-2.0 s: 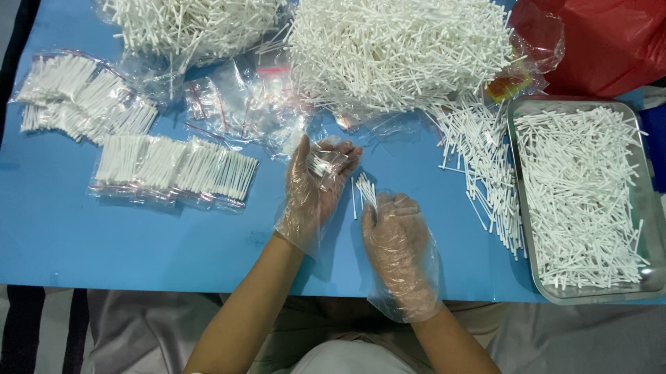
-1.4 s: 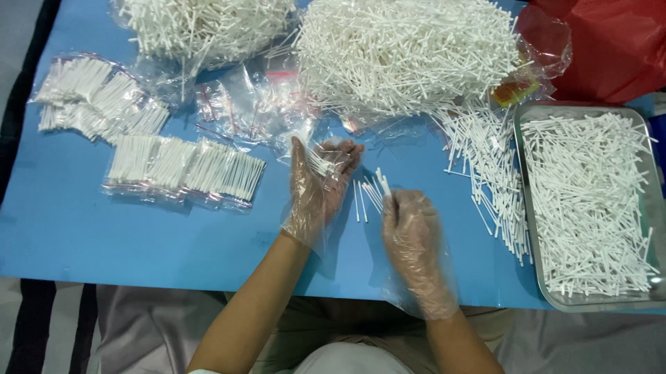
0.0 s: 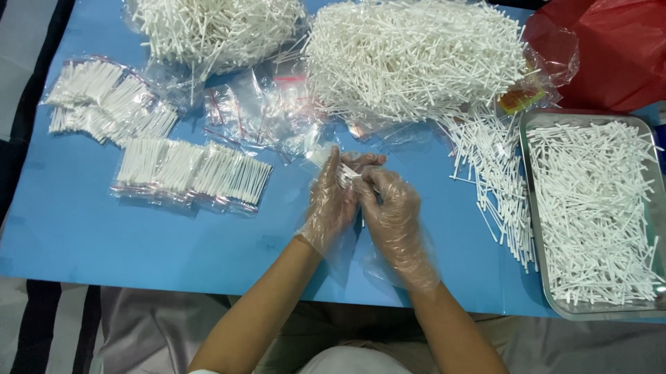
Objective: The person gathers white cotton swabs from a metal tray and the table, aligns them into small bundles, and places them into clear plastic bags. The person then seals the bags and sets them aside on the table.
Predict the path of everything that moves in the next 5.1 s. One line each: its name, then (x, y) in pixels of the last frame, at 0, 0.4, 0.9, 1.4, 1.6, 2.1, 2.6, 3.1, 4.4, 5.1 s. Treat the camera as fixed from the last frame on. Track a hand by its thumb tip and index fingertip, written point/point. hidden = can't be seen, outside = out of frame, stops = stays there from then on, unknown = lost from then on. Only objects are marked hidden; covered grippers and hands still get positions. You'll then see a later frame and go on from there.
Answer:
small bunch of white cotton swabs: (349, 175) (354, 178) (351, 176) (350, 180) (346, 180) (343, 175) (335, 173) (335, 173) (327, 172) hidden
small bunch of white cotton swabs: hidden hidden hidden hidden hidden hidden (386, 200) (384, 202) (374, 199) (362, 177)
left hand: (339, 142)/(358, 146) (336, 146)/(351, 159) (336, 145)/(361, 152) (347, 152)/(366, 159) (337, 150)/(356, 157) (335, 146)/(349, 157) (325, 144)/(340, 152) (326, 144)/(343, 152) (307, 139)/(341, 151) (320, 145)/(367, 155)
right hand: (357, 178)/(363, 180) (367, 192)/(371, 186) (365, 189)/(368, 187) (370, 187)/(366, 183) (355, 186)/(357, 179) (365, 201)/(369, 201) (408, 193)/(408, 181) (397, 208)/(404, 203) (378, 207)/(389, 204) (384, 167)/(386, 177)

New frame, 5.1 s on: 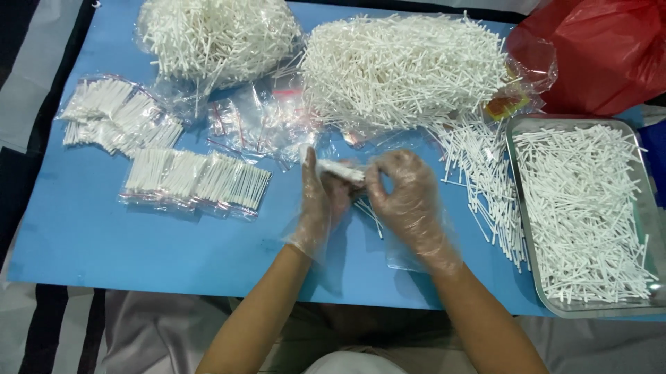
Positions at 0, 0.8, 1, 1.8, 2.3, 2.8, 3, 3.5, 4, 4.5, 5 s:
small clear zip bag of cotton swabs: (331, 169) (371, 180) (371, 182) (348, 170) (345, 174) (354, 183) stops
few white cotton swabs: (369, 211) (369, 211) (369, 211) (371, 200) (378, 193) (386, 185) (378, 189) (362, 182) (354, 184) (363, 181) hidden
left hand: (313, 147)/(357, 157) (390, 194)/(376, 158) (391, 195)/(375, 160) (366, 184)/(348, 153) (366, 187)/(348, 157) (371, 200)/(360, 165) (375, 202)/(364, 166) (378, 200)/(364, 165) (384, 199)/(369, 164) (378, 193)/(360, 164) (377, 196)/(359, 164)
right hand: (372, 166)/(374, 176) (404, 176)/(404, 191) (414, 168)/(410, 171) (381, 219)/(392, 216) (388, 205)/(391, 209) (401, 192)/(411, 210) (395, 189)/(414, 212) (370, 177)/(377, 179) (365, 173)/(363, 169) (390, 162)/(388, 162) (368, 180)/(365, 182)

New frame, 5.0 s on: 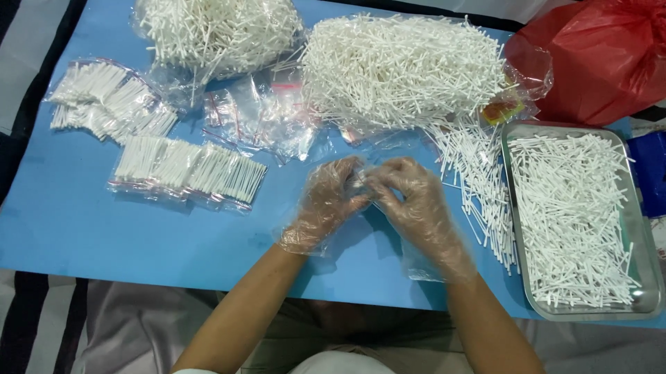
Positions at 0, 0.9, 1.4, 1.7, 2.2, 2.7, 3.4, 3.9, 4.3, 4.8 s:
small clear zip bag of cotton swabs: (359, 181) (346, 170) (352, 174) (354, 177) (354, 177) (357, 179) stops
pair of white cotton swabs: (381, 203) (377, 196) (381, 181) (380, 180) (391, 173) (386, 183) (383, 164) (370, 177) hidden hidden
left hand: (379, 195)/(362, 163) (368, 181)/(349, 151) (374, 190)/(357, 153) (375, 194)/(359, 159) (373, 194)/(360, 157) (376, 197)/(363, 159) (378, 200)/(365, 160) (379, 199)/(366, 160) (379, 192)/(366, 155) (382, 194)/(377, 154)
right hand: (373, 178)/(370, 179) (399, 208)/(403, 214) (403, 181)/(401, 191) (401, 176)/(402, 188) (413, 168)/(409, 182) (402, 171)/(398, 179) (404, 153)/(398, 161) (390, 180)/(384, 181) (379, 184)/(377, 180) (387, 184)/(379, 169)

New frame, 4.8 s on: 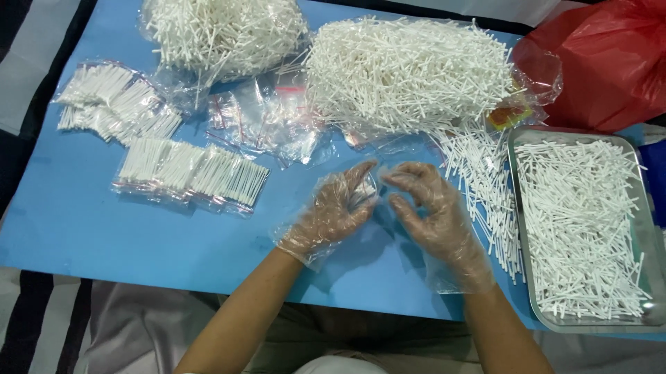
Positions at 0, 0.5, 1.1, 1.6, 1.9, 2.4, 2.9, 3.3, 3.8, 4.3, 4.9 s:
small clear zip bag of cotton swabs: (362, 190) (368, 195) (380, 181) (384, 188) (388, 190) (394, 178) (380, 175) (382, 185) (382, 188) (382, 191) (382, 195)
left hand: (385, 204)/(380, 162) (368, 198)/(385, 186) (390, 184)/(385, 185) (391, 187)/(380, 197) (391, 184)/(384, 194) (399, 178)/(387, 186) (385, 171)/(382, 175) (383, 178)/(381, 182) (386, 175)/(385, 180) stops
right hand: (389, 195)/(382, 179) (373, 197)/(367, 180) (386, 187)/(384, 178) (384, 182)/(386, 182) (386, 183)/(390, 179) (394, 173)/(401, 170) (392, 173)/(393, 167) (382, 181)/(386, 176) (393, 178)/(394, 166) (399, 178)/(393, 166) (395, 182)/(386, 174)

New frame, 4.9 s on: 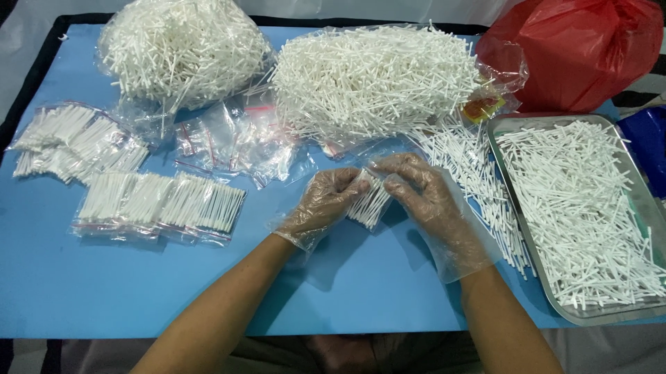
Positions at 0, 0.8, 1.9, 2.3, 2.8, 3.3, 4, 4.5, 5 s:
small clear zip bag of cotton swabs: (369, 198) (374, 191) (378, 193) (378, 197) (381, 203) (375, 201) (376, 195) (378, 189) (379, 180)
left hand: (366, 180)/(370, 180) (374, 191)/(370, 195) (384, 191)/(378, 193) (389, 190)/(382, 197) (384, 198)/(374, 208) (386, 187)/(374, 201) (384, 186)/(380, 182) (375, 175)/(373, 175) (355, 168)/(356, 169)
right hand: (380, 179)/(370, 173) (389, 165)/(389, 179) (407, 147)/(396, 188) (403, 150)/(385, 181) (398, 160)/(375, 181) (400, 163)/(387, 182) (375, 186)/(381, 186) (379, 192)/(383, 189) (392, 179)/(393, 167)

